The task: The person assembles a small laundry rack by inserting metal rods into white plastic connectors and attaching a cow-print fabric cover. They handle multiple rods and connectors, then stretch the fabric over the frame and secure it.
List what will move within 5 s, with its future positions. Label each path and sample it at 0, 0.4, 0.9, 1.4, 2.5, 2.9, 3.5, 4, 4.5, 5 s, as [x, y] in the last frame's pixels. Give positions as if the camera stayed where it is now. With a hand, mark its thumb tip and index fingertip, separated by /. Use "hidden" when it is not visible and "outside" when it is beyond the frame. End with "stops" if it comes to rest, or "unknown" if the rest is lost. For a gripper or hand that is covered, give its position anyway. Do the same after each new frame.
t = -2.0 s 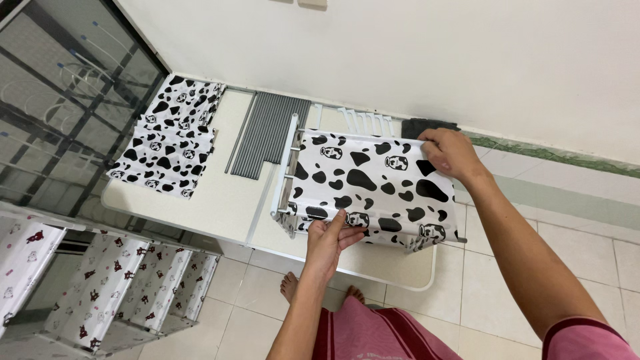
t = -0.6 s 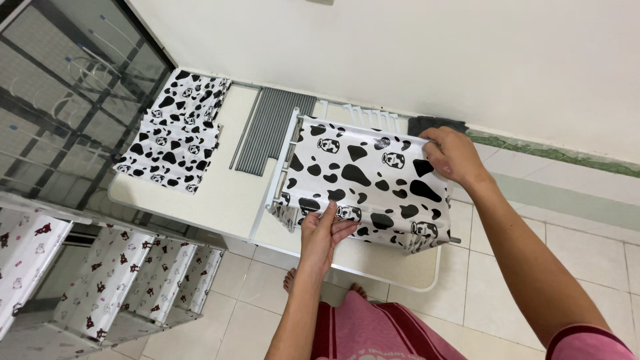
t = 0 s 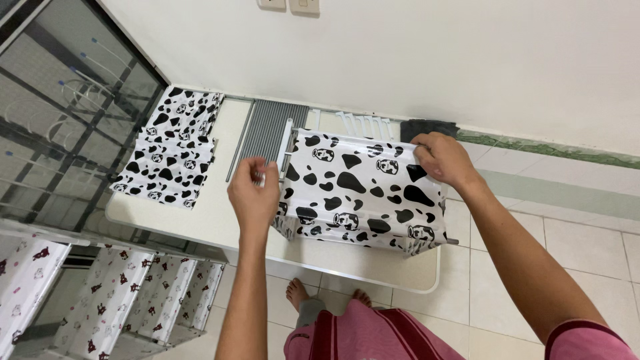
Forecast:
left hand: [271, 167]/[265, 167] [294, 147]/[286, 127] [290, 149]/[287, 129] [288, 147]/[285, 129] [289, 147]/[287, 127] [283, 146]/[280, 125] [289, 141]/[286, 124] [270, 142]/[273, 135] [247, 173]/[273, 161] [243, 175]/[271, 158]
right hand: [422, 149]/[415, 145] [422, 147]/[417, 144] [416, 145]/[411, 142] [414, 145]/[408, 142] [340, 214]/[336, 219] [353, 205]/[342, 218] [358, 205]/[342, 221] [356, 208]/[343, 220] [355, 209]/[341, 222] [352, 210]/[341, 222]

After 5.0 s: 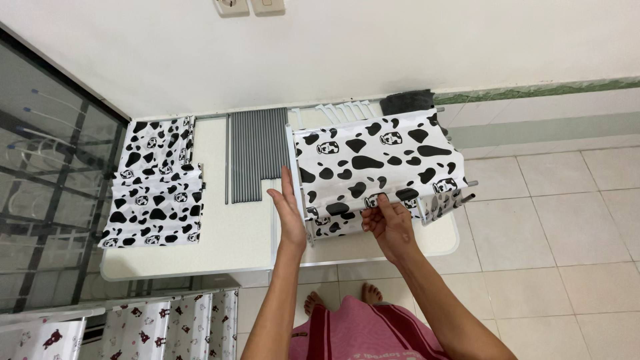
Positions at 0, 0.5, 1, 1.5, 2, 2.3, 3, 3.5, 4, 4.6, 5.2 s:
cow-print fabric rack with metal rods: [375, 168] [376, 167] [373, 166] [371, 165] [370, 172] [370, 172] [370, 172] [370, 172] [370, 172] [354, 166] [347, 170]
white plastic connector bar: [298, 119] [298, 119] [298, 119] [298, 119] [298, 119] [298, 119] [295, 130] [302, 115] [349, 46] [508, 114] [497, 130]
left hand: [270, 190]/[286, 167] [302, 181]/[285, 167] [306, 180]/[295, 166] [295, 176]/[280, 166] [251, 195]/[263, 197] [242, 196]/[245, 192] [311, 156]/[304, 159] [301, 128]/[298, 132] [275, 14]/[290, 41] [460, 190]/[464, 174] [454, 192]/[451, 184]
right hand: [384, 195]/[376, 210] [383, 197]/[371, 210] [432, 188]/[417, 198] [496, 185]/[479, 204] [443, 145]/[431, 169] [318, 132]/[320, 139] [313, 107]/[318, 113] [332, 92]/[336, 92] [364, 79]/[362, 71] [507, 118]/[490, 117] [492, 133]/[478, 129]

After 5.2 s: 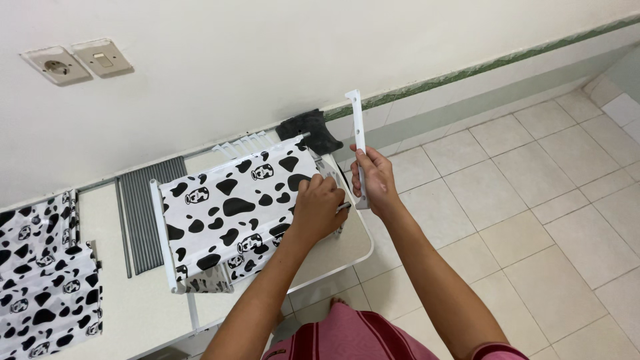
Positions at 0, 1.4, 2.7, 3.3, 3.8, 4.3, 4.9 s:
white plastic connector bar: [360, 148] [349, 156] [347, 160] [344, 166] [342, 170] [342, 167] [336, 163]
left hand: [345, 212]/[339, 205] [353, 209]/[344, 201] [347, 215]/[347, 200] [325, 163]/[322, 152] [348, 219]/[340, 213] [342, 215]/[341, 208] [347, 212]/[343, 214]
right hand: [358, 151]/[349, 149] [348, 154]/[346, 160] [343, 162]/[341, 165] [342, 167]/[346, 156] [339, 174]/[346, 158] [349, 164]/[346, 155] [342, 162]/[335, 153]

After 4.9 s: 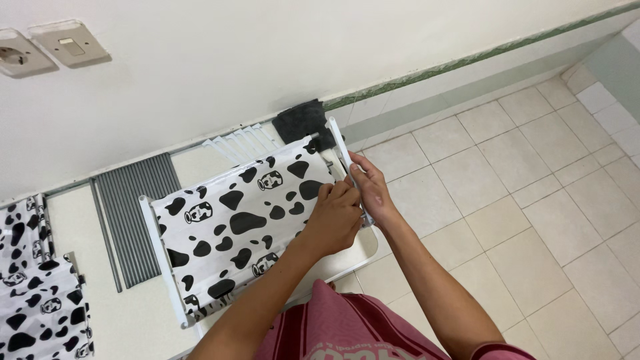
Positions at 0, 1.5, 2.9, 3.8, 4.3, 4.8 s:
white plastic connector bar: [349, 170] [345, 173] [336, 174] stops
left hand: [359, 221]/[354, 222] [339, 192]/[341, 186] [319, 168]/[318, 165] [323, 162]/[320, 158] [304, 145]/[304, 135] [306, 135]/[307, 133]
right hand: [352, 166]/[343, 155] [350, 170]/[339, 157] [339, 171]/[331, 160] [334, 175]/[326, 160] [336, 166]/[330, 157] [325, 151]/[320, 137]

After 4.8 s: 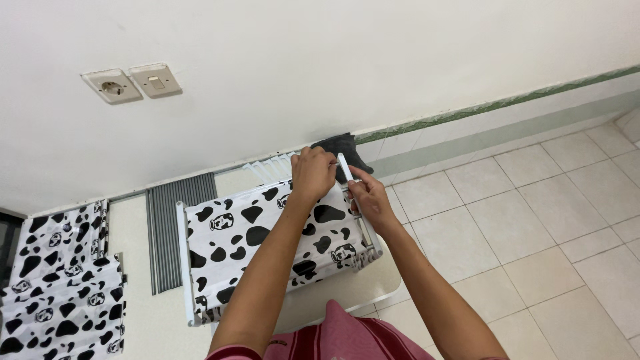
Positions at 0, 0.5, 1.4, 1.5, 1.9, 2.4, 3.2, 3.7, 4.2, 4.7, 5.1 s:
left hand: [333, 166]/[334, 164] [333, 166]/[334, 166] [338, 190]/[337, 183] [342, 200]/[339, 192] [343, 195]/[341, 194] [345, 195]/[343, 194] [331, 169]/[332, 168] [333, 169]/[333, 170] [333, 169]/[332, 169] [333, 169]/[333, 168] [321, 158]/[324, 161]

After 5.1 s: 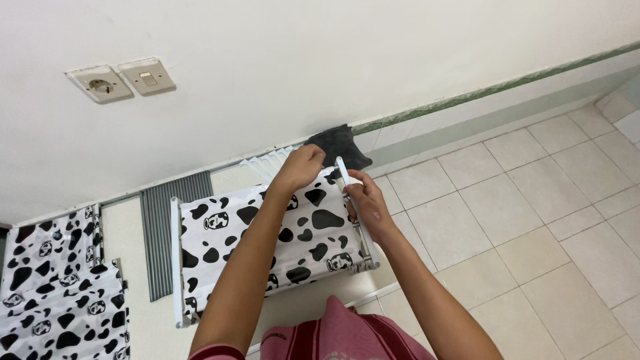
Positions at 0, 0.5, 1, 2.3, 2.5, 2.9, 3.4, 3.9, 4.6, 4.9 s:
left hand: [319, 155]/[322, 157] [327, 165]/[332, 167] [331, 168]/[334, 166] [334, 171]/[340, 164] [332, 164]/[338, 162] [349, 160]/[332, 171] [348, 161]/[334, 170] [356, 139]/[342, 154] [347, 134]/[338, 154] [347, 134]/[336, 152]
right hand: [349, 186]/[344, 175] [346, 187]/[340, 173] [349, 185]/[342, 171] [348, 185]/[341, 171] [349, 184]/[342, 172] [350, 186]/[345, 174] [351, 185]/[345, 175] [361, 203]/[358, 198] [356, 221]/[353, 213] [355, 222]/[352, 217]

